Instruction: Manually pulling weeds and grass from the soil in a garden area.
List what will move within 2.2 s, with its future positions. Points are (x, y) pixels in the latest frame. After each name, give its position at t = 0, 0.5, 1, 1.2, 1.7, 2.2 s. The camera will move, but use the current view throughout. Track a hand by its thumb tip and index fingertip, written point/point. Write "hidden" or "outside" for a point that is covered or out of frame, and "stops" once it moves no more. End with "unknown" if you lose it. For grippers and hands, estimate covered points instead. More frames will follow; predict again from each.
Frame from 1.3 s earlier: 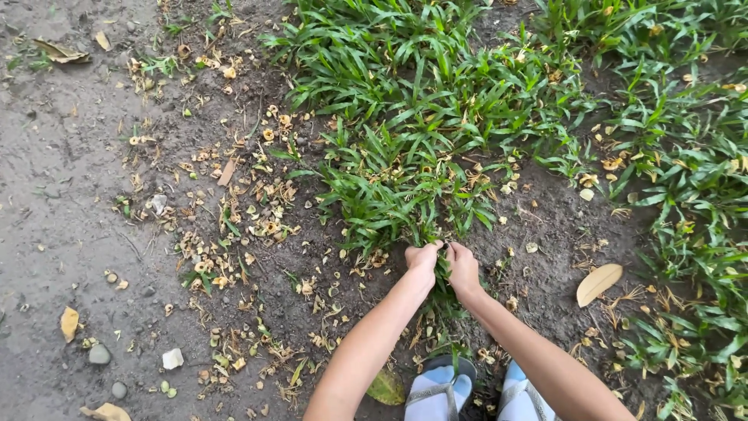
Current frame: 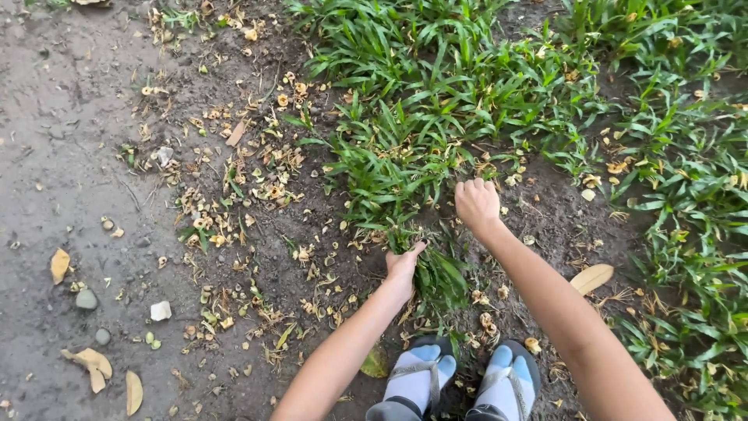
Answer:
bunch of pulled green grass: (438, 276) (458, 274) (446, 274) (443, 271) (441, 279) (440, 278)
left hand: (424, 245)/(396, 253) (452, 244)/(415, 248) (444, 239)/(413, 245) (437, 238)/(408, 246) (439, 243)/(406, 252) (433, 248)/(408, 252)
right hand: (463, 194)/(464, 195) (476, 260)/(478, 264) (455, 247)/(449, 244) (463, 219)/(453, 202) (480, 192)/(481, 191) (480, 207)/(476, 212)

